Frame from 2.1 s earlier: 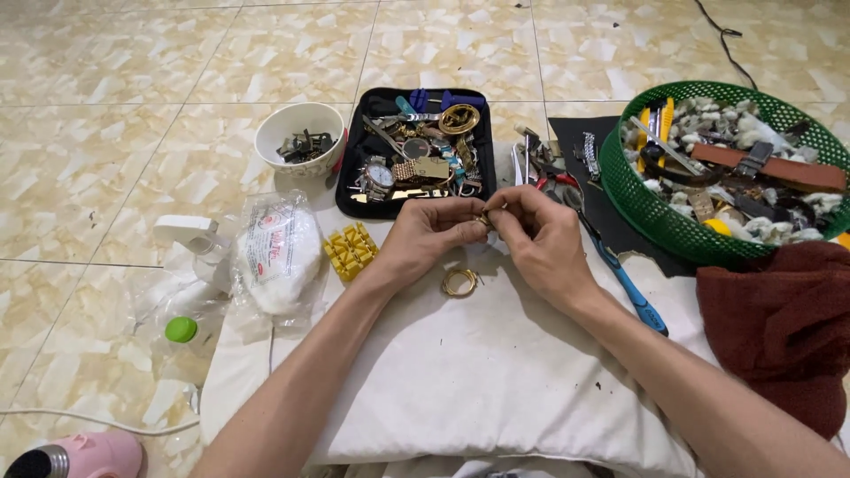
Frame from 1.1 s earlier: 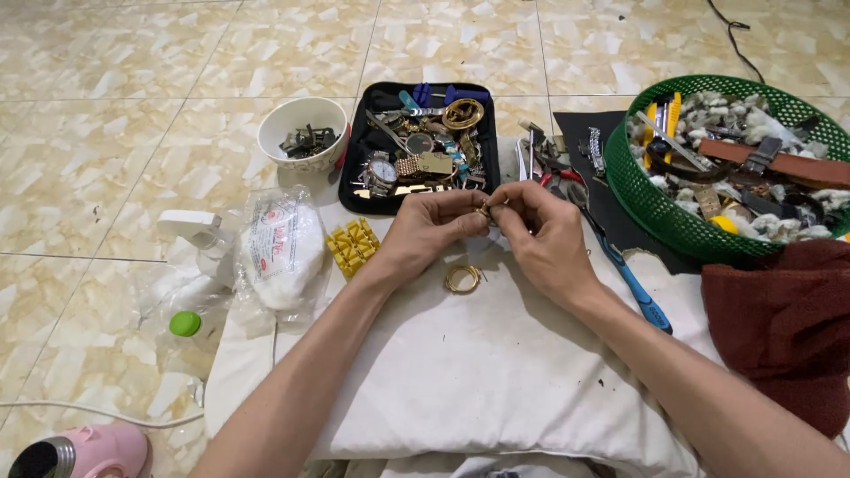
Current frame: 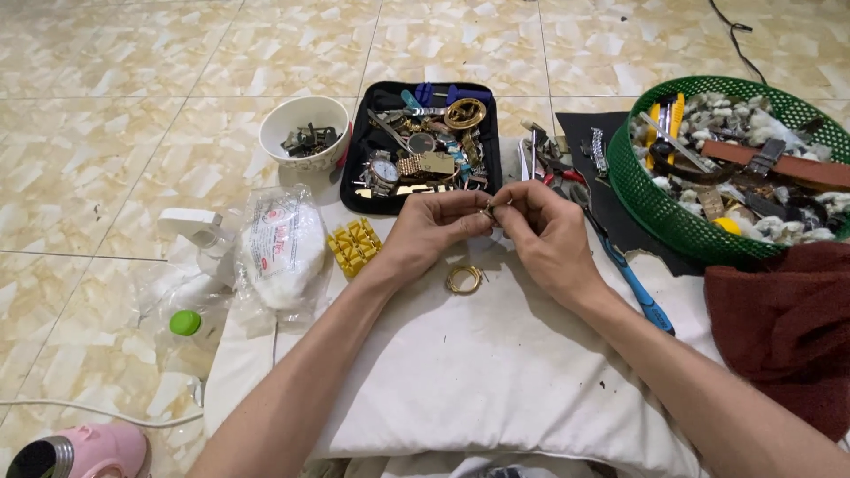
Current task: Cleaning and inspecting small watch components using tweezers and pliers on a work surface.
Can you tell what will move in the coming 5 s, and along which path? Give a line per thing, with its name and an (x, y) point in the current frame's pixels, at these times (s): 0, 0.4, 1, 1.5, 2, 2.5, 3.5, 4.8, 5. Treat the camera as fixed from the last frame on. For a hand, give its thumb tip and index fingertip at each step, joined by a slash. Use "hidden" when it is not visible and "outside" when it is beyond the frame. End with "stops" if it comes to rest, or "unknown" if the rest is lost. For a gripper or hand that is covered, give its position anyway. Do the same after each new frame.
left hand: (493, 225)/(495, 202) (496, 226)/(497, 202) (497, 233)/(496, 207) (497, 232)/(497, 207) (497, 228)/(497, 204) (496, 227)/(497, 203) (495, 226)/(497, 203) (484, 201)/(478, 182) (484, 200)/(482, 184)
right hand: (505, 212)/(491, 206) (497, 211)/(484, 205) (500, 212)/(488, 204) (500, 210)/(487, 204) (505, 212)/(490, 204) (507, 212)/(494, 205) (506, 213)/(495, 204) (508, 207)/(500, 192) (508, 205)/(499, 190)

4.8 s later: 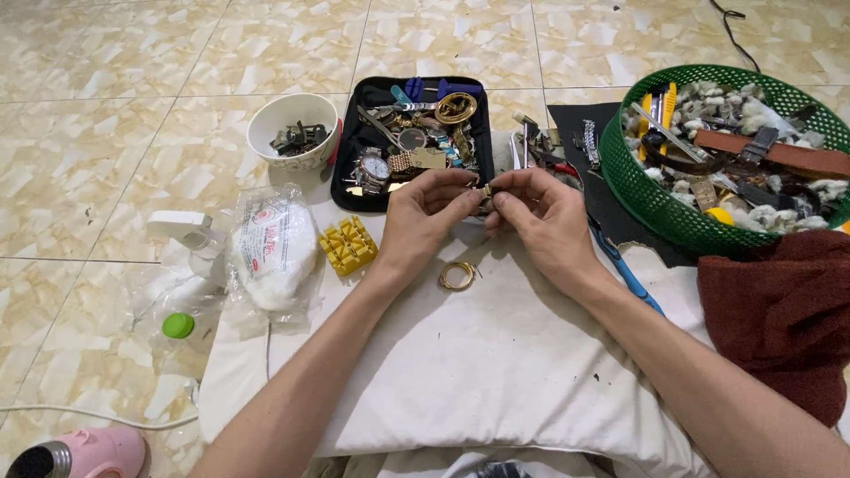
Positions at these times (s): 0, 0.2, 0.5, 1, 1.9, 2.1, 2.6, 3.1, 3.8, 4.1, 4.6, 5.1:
left hand: (477, 196)/(471, 176) (477, 195)/(475, 179) (481, 200)/(482, 183) (479, 198)/(481, 183) (483, 207)/(482, 195) stops

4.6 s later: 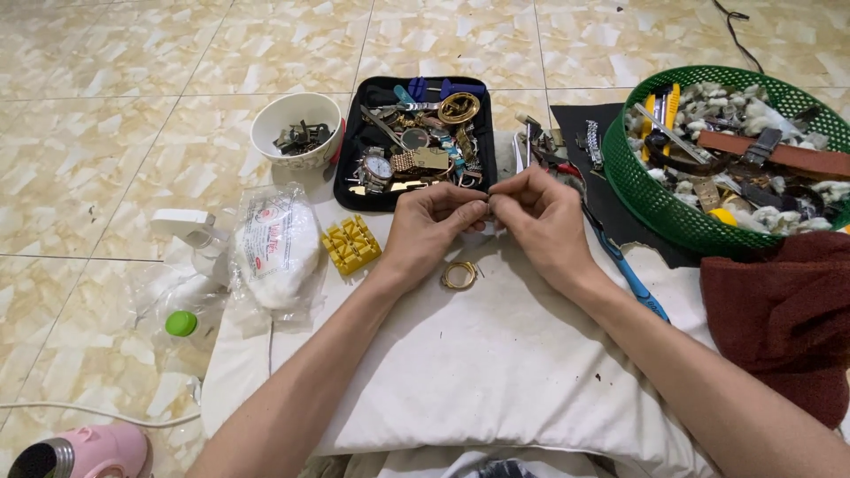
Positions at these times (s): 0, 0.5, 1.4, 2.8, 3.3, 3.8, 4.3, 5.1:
left hand: (481, 207)/(484, 197) (481, 205)/(483, 193) (481, 201)/(483, 190) (481, 201)/(482, 190) (483, 198)/(483, 187) (494, 211)/(484, 176) (499, 218)/(478, 190) (496, 215)/(496, 201)
right hand: (496, 203)/(488, 191) (507, 195)/(501, 182) (493, 205)/(486, 192) (492, 204)/(482, 194) (511, 189)/(505, 179) (499, 195)/(492, 182) (497, 199)/(490, 186) (502, 194)/(501, 174)

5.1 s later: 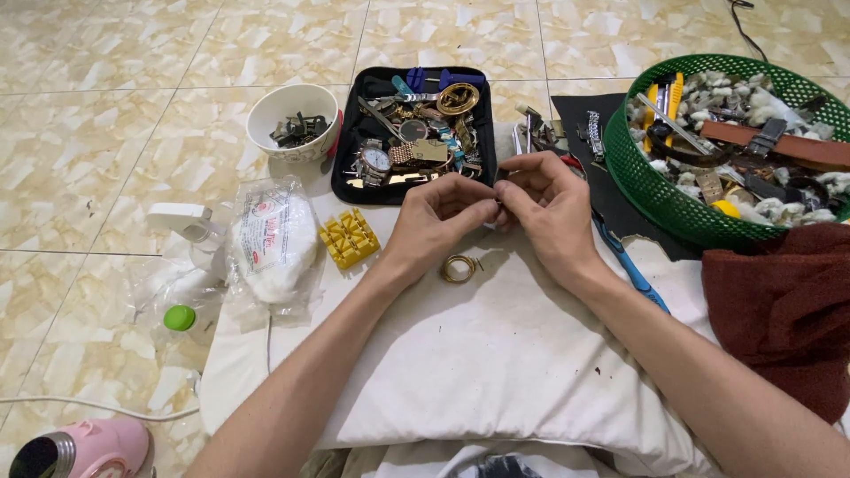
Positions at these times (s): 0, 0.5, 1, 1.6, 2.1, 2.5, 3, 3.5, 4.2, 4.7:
left hand: (497, 209)/(497, 194) (494, 203)/(494, 185) (485, 198)/(489, 181) (483, 198)/(484, 183) stops
right hand: (503, 187)/(502, 166) (504, 188)/(506, 165) (499, 192)/(493, 178) (492, 199)/(489, 187) (493, 202)/(498, 181) (490, 206)/(500, 185) (495, 197)/(505, 183) (499, 192)/(507, 176) (494, 199)/(494, 188) (490, 202)/(489, 188)

